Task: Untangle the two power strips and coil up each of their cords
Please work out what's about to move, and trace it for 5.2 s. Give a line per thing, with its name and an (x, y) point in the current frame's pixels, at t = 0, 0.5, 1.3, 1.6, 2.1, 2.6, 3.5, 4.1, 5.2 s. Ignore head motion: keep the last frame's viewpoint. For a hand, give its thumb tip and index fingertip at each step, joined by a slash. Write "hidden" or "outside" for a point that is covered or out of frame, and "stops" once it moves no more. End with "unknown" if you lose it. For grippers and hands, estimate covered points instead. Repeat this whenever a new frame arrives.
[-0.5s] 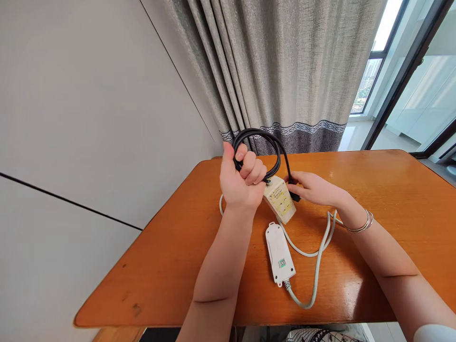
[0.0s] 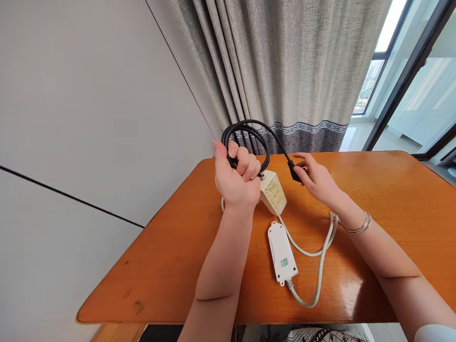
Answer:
yellowed power strip with black cord: (273, 193) (270, 191) (293, 210) (287, 211) (287, 205) (288, 205) (288, 175) (304, 168) (310, 173)
left hand: (210, 128)/(232, 158) (207, 138)/(232, 157) (288, 149)/(286, 175) (283, 147)/(282, 171) (267, 139)/(275, 165) (269, 147)/(271, 161) (230, 144)/(237, 155) (268, 148)/(265, 162) (300, 168)/(310, 165)
right hand: (294, 168)/(291, 158) (289, 183)/(283, 163) (284, 208)/(291, 182) (282, 201)/(289, 178) (290, 198)/(300, 168) (292, 165)/(284, 166) (306, 182)/(296, 170) (297, 176)/(320, 129) (303, 163)/(301, 168)

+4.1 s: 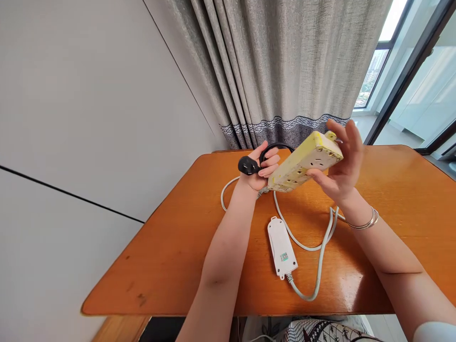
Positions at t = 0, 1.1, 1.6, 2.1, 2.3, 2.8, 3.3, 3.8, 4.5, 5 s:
yellowed power strip with black cord: hidden (326, 163) (325, 153) (326, 148) (327, 147) (329, 146) (328, 144) (323, 147) (357, 144) (373, 153)
left hand: (266, 142)/(263, 157) (300, 162)/(310, 160) (291, 159)/(304, 154) (311, 162)/(306, 157) (297, 149)/(299, 159) (319, 172)/(307, 153) (311, 158)/(303, 150) (293, 148)/(294, 153) (296, 160)/(295, 157) (303, 168)/(301, 167)
right hand: (297, 171)/(320, 120) (302, 157)/(301, 163) (313, 137)/(310, 151) (330, 133)/(319, 146) (327, 136)/(316, 143) (327, 138)/(319, 143) (326, 136)/(319, 141) (316, 142)/(315, 144) (358, 146)/(358, 145) unknown

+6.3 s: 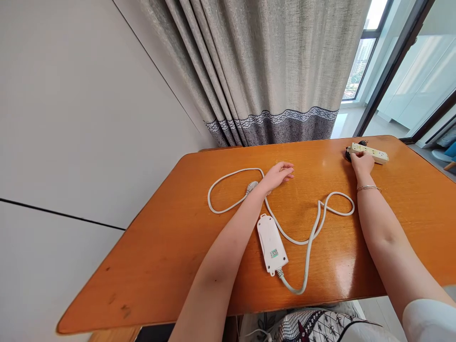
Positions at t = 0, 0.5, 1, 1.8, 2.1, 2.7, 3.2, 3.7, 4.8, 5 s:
white power strip with white cord: (271, 244) (271, 244) (271, 244) (271, 244) (270, 248) (262, 245) (282, 163) (282, 156) (269, 206) (272, 199)
left hand: (293, 169)/(293, 168) (295, 171)/(295, 170) (296, 168)/(296, 167) (273, 145)/(275, 145) (270, 143)/(271, 143) (272, 144)/(273, 143) (284, 151)/(278, 140) (297, 169)/(283, 130) (290, 154)/(287, 162) (278, 141)/(277, 154)
right hand: (352, 156)/(353, 156) (349, 160)/(347, 157) (320, 157)/(319, 155) (282, 239)/(286, 227) (278, 232)/(260, 222) (263, 259)/(253, 252) (280, 177)/(281, 148) (286, 164)/(284, 139) (293, 155)/(295, 148) (293, 158)/(293, 149)

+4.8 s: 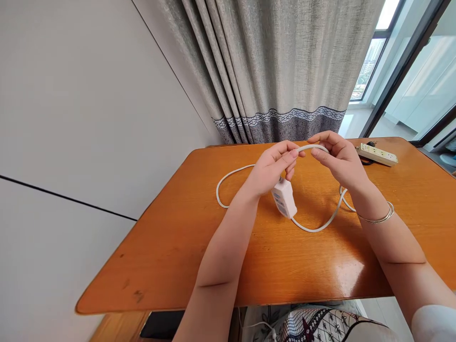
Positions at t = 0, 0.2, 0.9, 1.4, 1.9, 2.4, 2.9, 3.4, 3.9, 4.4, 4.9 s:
white power strip with white cord: (284, 199) (285, 193) (274, 171) (250, 159) (245, 166) (272, 189) (264, 171) (273, 177) (299, 199) (294, 200) (289, 203)
left hand: (305, 149)/(300, 158) (293, 137)/(290, 149) (216, 114)/(227, 125) (158, 125)/(167, 124) (141, 122)/(160, 118) (210, 112)/(229, 127) (197, 114)/(214, 121) (266, 125)/(265, 133) (308, 149)/(313, 162) (300, 143)/(294, 155) (308, 146)/(301, 165)
right hand: (307, 150)/(307, 144) (304, 154)/(304, 145) (314, 156)/(317, 155) (319, 143)/(327, 143) (330, 137)/(328, 130) (298, 156)/(297, 134) (306, 148)/(297, 141) (286, 178)/(291, 173) (299, 161)/(304, 152) (308, 150)/(308, 157) (302, 155)/(307, 166)

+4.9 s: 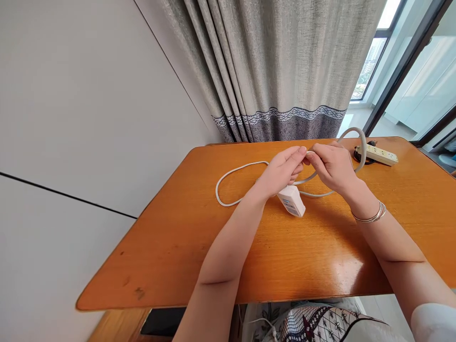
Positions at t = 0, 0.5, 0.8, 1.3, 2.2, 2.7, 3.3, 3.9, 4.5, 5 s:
white power strip with white cord: (291, 200) (288, 193) (289, 192) (291, 189) (306, 205) (303, 221) (303, 204) (298, 206) (293, 201) (296, 197)
left hand: (311, 145)/(304, 163) (301, 140)/(290, 159) (275, 121)/(271, 150) (234, 104)/(243, 140) (262, 123)/(268, 148) (311, 139)/(304, 171) (325, 156)/(318, 173) (322, 158)/(312, 169) (309, 147)/(298, 154) (311, 140)/(304, 149)
right hand: (305, 153)/(309, 165) (330, 137)/(326, 119) (347, 127)/(349, 100) (338, 130)/(324, 144) (293, 165)/(296, 169) (296, 169)/(304, 173) (305, 178)/(298, 160) (313, 154)/(302, 151) (307, 161)/(301, 160) (308, 155)/(304, 156)

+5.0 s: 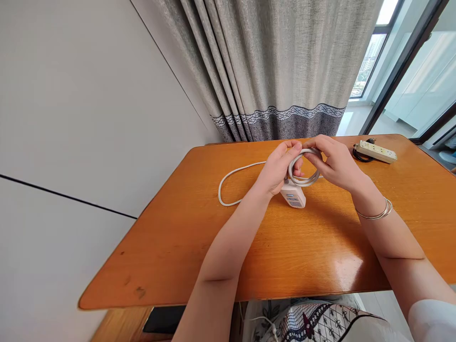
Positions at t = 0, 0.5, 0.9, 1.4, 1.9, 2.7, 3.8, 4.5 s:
left hand: (307, 138)/(301, 148) (306, 140)/(299, 148) (307, 139)/(297, 148) (292, 132)/(295, 142) (297, 135)/(300, 147) (293, 135)/(298, 137) (295, 144)/(301, 133) (297, 149)/(303, 141)
right hand: (305, 153)/(301, 154) (304, 153)/(302, 153) (304, 154)/(301, 154) (303, 155)/(307, 143) (319, 140)/(312, 144) (309, 146)/(309, 134) (307, 143)/(300, 147) (299, 154)/(300, 155)

